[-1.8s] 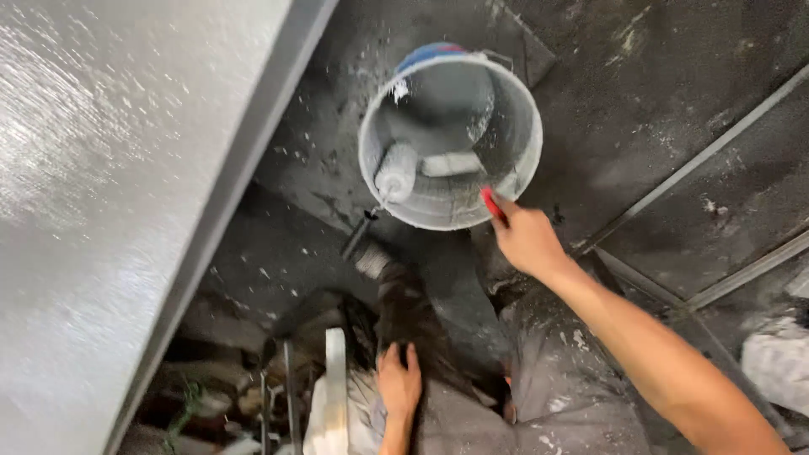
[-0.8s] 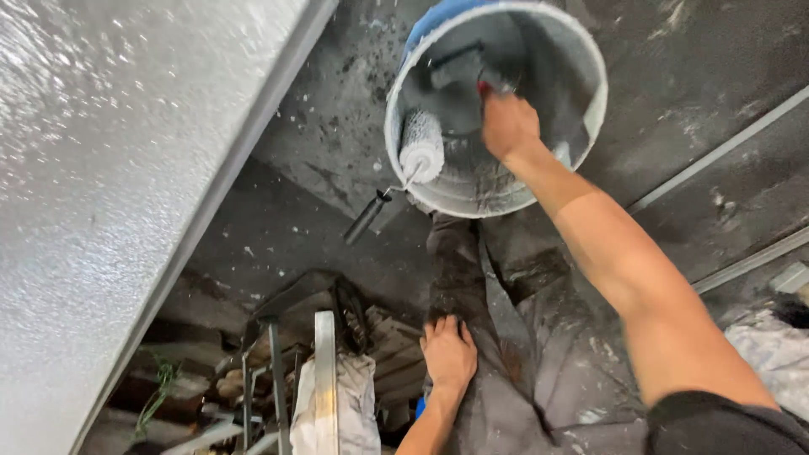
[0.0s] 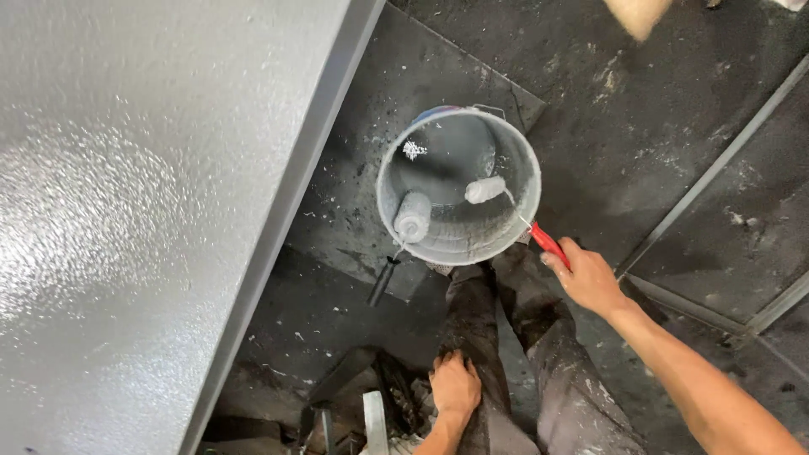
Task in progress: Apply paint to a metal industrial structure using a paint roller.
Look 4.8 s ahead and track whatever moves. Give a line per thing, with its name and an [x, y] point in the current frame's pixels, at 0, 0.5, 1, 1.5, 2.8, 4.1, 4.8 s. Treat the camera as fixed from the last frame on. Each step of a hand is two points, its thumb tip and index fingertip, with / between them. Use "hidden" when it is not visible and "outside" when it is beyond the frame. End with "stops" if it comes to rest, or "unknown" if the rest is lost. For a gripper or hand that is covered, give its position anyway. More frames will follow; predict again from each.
red-handled paint roller: [521, 219] [512, 230] [517, 238] [515, 238] outside hidden outside
left hand: [469, 361]/[460, 355] [471, 364]/[461, 359] [466, 359]/[456, 352] [463, 360]/[452, 351] [472, 331]/[455, 323] [491, 348]/[474, 337] unknown
right hand: [546, 258]/[560, 257] [550, 264]/[557, 249] [544, 283]/[551, 270] [548, 273]/[542, 278] outside unknown

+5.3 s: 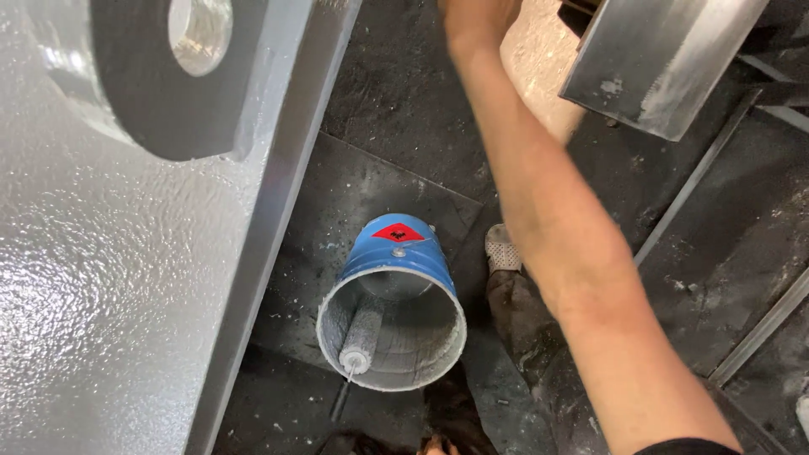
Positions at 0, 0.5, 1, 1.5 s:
red-handled paint roller: [438, 39] [414, 59] [332, 228] [314, 287]
right hand: outside [399, 101]/[416, 67] [333, 284]/[332, 261] [336, 339]/[336, 308]

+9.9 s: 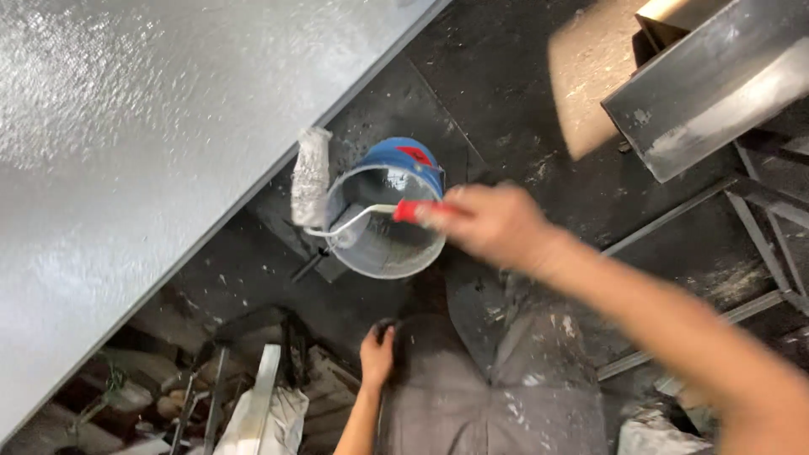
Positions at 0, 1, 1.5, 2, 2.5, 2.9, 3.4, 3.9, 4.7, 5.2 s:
red-handled paint roller: [367, 211] [564, 6] outside outside outside [491, 75] [460, 153] [544, 46] [491, 184] [524, 171]
left hand: [390, 328]/[389, 321] [468, 346]/[464, 346] [472, 321]/[468, 322] [467, 335]/[465, 339] [443, 351]/[443, 353] [416, 380]/[417, 377] [398, 384]/[403, 380] [400, 387]/[403, 380] [395, 300]/[409, 290] [407, 270]/[419, 251]
right hand: [440, 221]/[414, 210] outside outside unknown

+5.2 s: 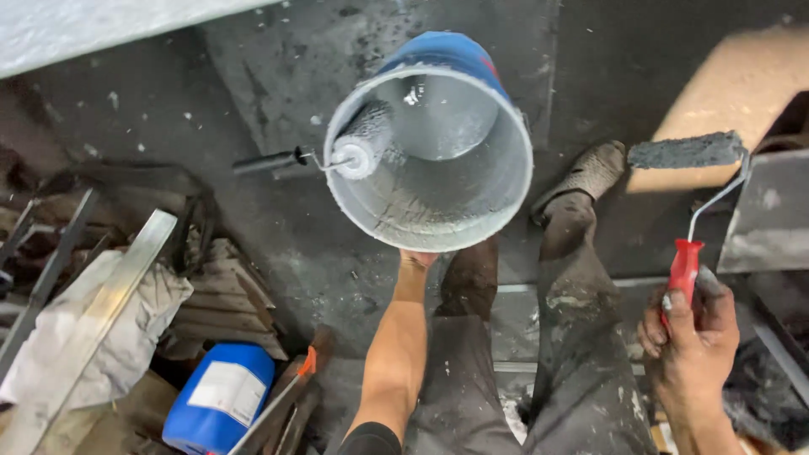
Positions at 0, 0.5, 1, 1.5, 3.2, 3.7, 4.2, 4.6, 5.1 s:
red-handled paint roller: [702, 212] [705, 198] outside outside hidden hidden hidden hidden hidden
blue paint bucket: [430, 144] [426, 136] [405, 139] [429, 134] outside outside hidden hidden hidden
left hand: [398, 215]/[422, 199] [444, 212]/[468, 199] [473, 128]/[494, 114] [424, 251]/[450, 250] [758, 442]/[737, 352] outside unknown
right hand: [671, 292]/[686, 279] [704, 288]/[735, 256] outside outside unknown

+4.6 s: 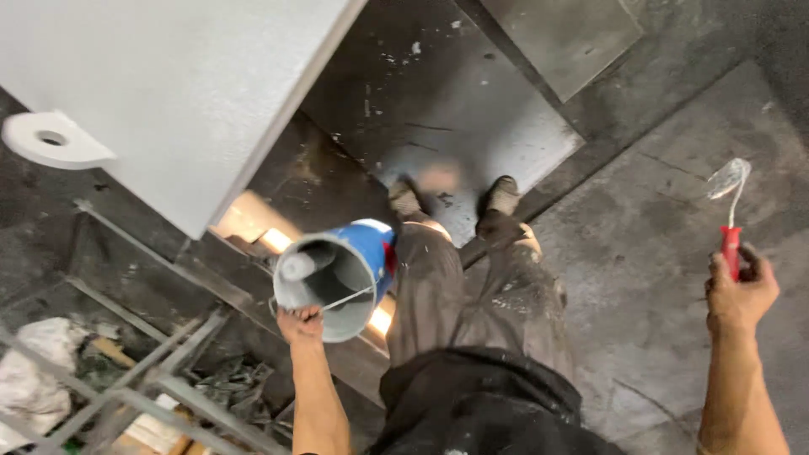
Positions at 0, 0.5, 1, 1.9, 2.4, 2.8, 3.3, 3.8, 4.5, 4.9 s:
red-handled paint roller: [732, 217] [705, 289] [724, 263] [641, 171] [591, 115] [604, 155] hidden hidden hidden [452, 167]
blue paint bucket: [334, 278] [487, 159] [582, 80] [488, 120] stops
left hand: [280, 307]/[293, 314] [464, 172]/[470, 172] [559, 126]/[570, 131] [422, 360]/[421, 361] [407, 320]/[408, 323] [460, 269]/[467, 267] [377, 264]/[387, 262] [367, 291]/[364, 293] [388, 304]/[374, 304] [364, 309]/[354, 313]
right hand: [715, 259]/[734, 252] [698, 323]/[711, 316] [719, 296]/[735, 284] unknown

